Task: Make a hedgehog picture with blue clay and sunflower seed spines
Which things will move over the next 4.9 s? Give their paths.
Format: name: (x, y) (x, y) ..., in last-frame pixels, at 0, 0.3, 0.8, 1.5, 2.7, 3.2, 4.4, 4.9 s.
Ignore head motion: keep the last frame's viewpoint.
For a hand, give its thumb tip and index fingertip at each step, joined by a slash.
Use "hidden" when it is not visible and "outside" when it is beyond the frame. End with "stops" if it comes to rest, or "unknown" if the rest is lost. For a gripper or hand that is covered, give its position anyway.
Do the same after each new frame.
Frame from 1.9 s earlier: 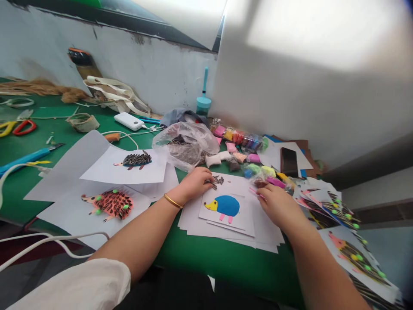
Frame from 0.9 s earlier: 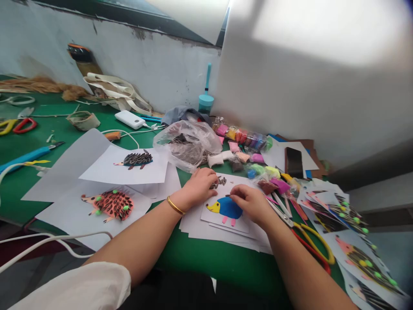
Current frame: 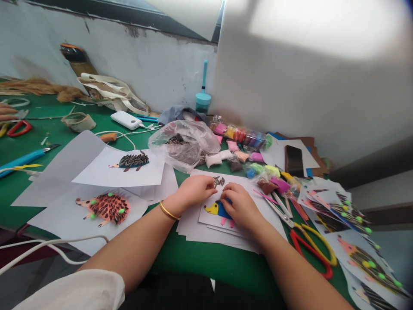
dark sunflower seed: hidden hidden hidden hidden hidden hidden (226, 192) (222, 202)
left hand: (216, 190)/(212, 192) (216, 195)/(210, 196) (216, 198)/(210, 197) (216, 199)/(210, 197) (214, 198)/(211, 196) (215, 200)/(210, 197) (225, 192)/(221, 193) (215, 194)/(215, 194)
right hand: (224, 199)/(221, 201) (224, 199)/(221, 202) (223, 199)/(221, 201) (223, 198)/(220, 201) (224, 201)/(221, 201) (223, 200)/(220, 201) (229, 192)/(226, 193) (226, 202)/(223, 203)

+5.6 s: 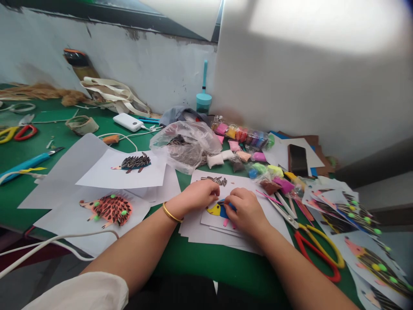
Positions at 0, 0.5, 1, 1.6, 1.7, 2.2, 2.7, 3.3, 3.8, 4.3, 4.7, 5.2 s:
dark sunflower seed: hidden hidden hidden hidden hidden hidden hidden hidden (225, 184) (228, 182) (228, 206) (224, 205)
left hand: (215, 197)/(218, 197) (216, 198)/(217, 198) (218, 202)/(216, 198) (220, 203)/(216, 198) (220, 204)/(216, 199) (219, 201)/(216, 199) (218, 202)/(215, 200) (219, 187)/(216, 189) stops
right hand: (227, 203)/(225, 204) (226, 203)/(226, 205) (230, 204)/(229, 204) (228, 202)/(227, 205) (228, 202)/(227, 205) (228, 202)/(227, 205) (229, 202)/(227, 204) (233, 189)/(224, 183) (228, 187)/(224, 184) (232, 184)/(228, 184) (235, 207)/(230, 207) (229, 205)/(227, 207)

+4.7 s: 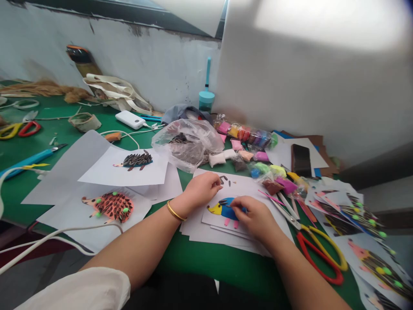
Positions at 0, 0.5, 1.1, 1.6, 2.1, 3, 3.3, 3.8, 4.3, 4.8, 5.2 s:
dark sunflower seed: hidden hidden hidden hidden hidden hidden hidden hidden (230, 182) (235, 192) (236, 191)
left hand: (221, 187)/(218, 189) (221, 187)/(218, 189) (222, 187)/(219, 189) (225, 195)/(220, 191) (224, 204)/(220, 195) (223, 206)/(221, 197) (224, 206)/(221, 197) (224, 202)/(221, 195) (222, 187)/(218, 188) (218, 182)/(215, 184) (223, 202)/(218, 195)
right hand: (237, 207)/(231, 207) (230, 205)/(228, 207) (229, 205)/(228, 207) (229, 205)/(228, 208) (232, 206)/(231, 207) (231, 204)/(229, 208) (231, 203)/(229, 208) (239, 194)/(236, 196) (233, 184)/(232, 186) (239, 193)/(238, 196) (238, 193)/(234, 191)

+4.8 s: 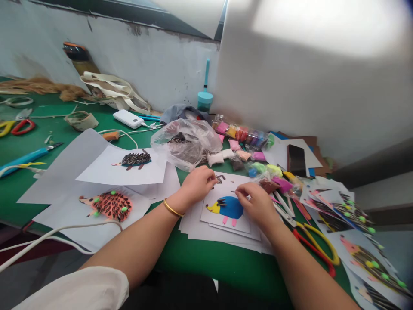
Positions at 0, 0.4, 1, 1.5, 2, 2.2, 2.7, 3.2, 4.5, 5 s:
dark sunflower seed: (233, 191) (234, 189) (225, 203) (225, 203) (224, 203) (224, 203) (224, 204) (224, 204) (222, 205) hidden
dark sunflower seed: hidden hidden hidden hidden hidden hidden hidden hidden (229, 177) (227, 207)
left hand: (216, 181)/(213, 183) (221, 201)/(216, 194) (221, 205)/(218, 199) (221, 204)/(218, 198) (217, 192)/(214, 189) (219, 200)/(216, 194) (221, 204)/(217, 198) (220, 202)/(215, 196) (213, 191)/(212, 189) (216, 191)/(213, 188)
right hand: (237, 192)/(236, 195) (236, 192)/(232, 190) (229, 204)/(226, 206) (228, 202)/(226, 206) (229, 202)/(227, 204) (229, 202)/(227, 205) (228, 202)/(226, 205) (230, 200)/(227, 202) (232, 180)/(227, 178) (232, 208)/(230, 210)

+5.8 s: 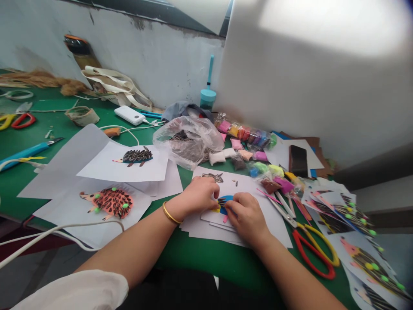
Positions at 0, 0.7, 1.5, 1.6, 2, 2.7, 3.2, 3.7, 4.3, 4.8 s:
dark sunflower seed: (236, 183) (236, 183) (236, 183) (236, 183) (245, 186) (225, 211) stops
left hand: (217, 205)/(216, 199) (223, 206)/(219, 199) (222, 203)/(217, 196) (221, 198)/(216, 193) (219, 193)/(214, 191) (218, 192)/(213, 190) (218, 199)/(214, 193) (220, 208)/(217, 202) stops
right hand: (228, 206)/(226, 207) (227, 206)/(225, 208) (243, 189)/(237, 186) (241, 187)/(235, 184) (245, 187)/(243, 189) (229, 210)/(227, 212) (228, 209)/(225, 210) (228, 210)/(226, 212) (228, 208)/(226, 212) (236, 203)/(232, 203)

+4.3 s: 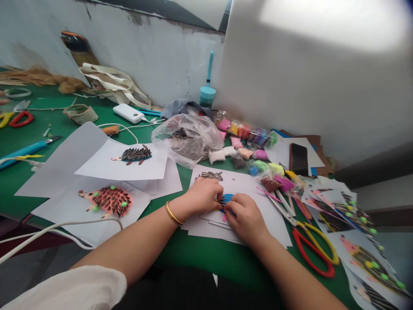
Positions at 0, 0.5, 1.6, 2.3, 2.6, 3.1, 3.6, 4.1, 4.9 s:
dark sunflower seed: hidden hidden (242, 193) (224, 211) stops
left hand: (221, 207)/(219, 201) (220, 205)/(217, 198) (222, 219)/(233, 190) (219, 215)/(230, 189) (220, 211)/(230, 189) (221, 208)/(230, 189) (221, 209)/(230, 189) (217, 190)/(223, 184) (213, 187)/(218, 189)
right hand: (227, 207)/(225, 210) (235, 202)/(232, 201) (244, 197)/(241, 194) (226, 210)/(226, 212) (225, 209)/(226, 213) (225, 209)/(226, 213) (226, 211)/(225, 211) (229, 181)/(221, 177) (231, 193)/(228, 195)

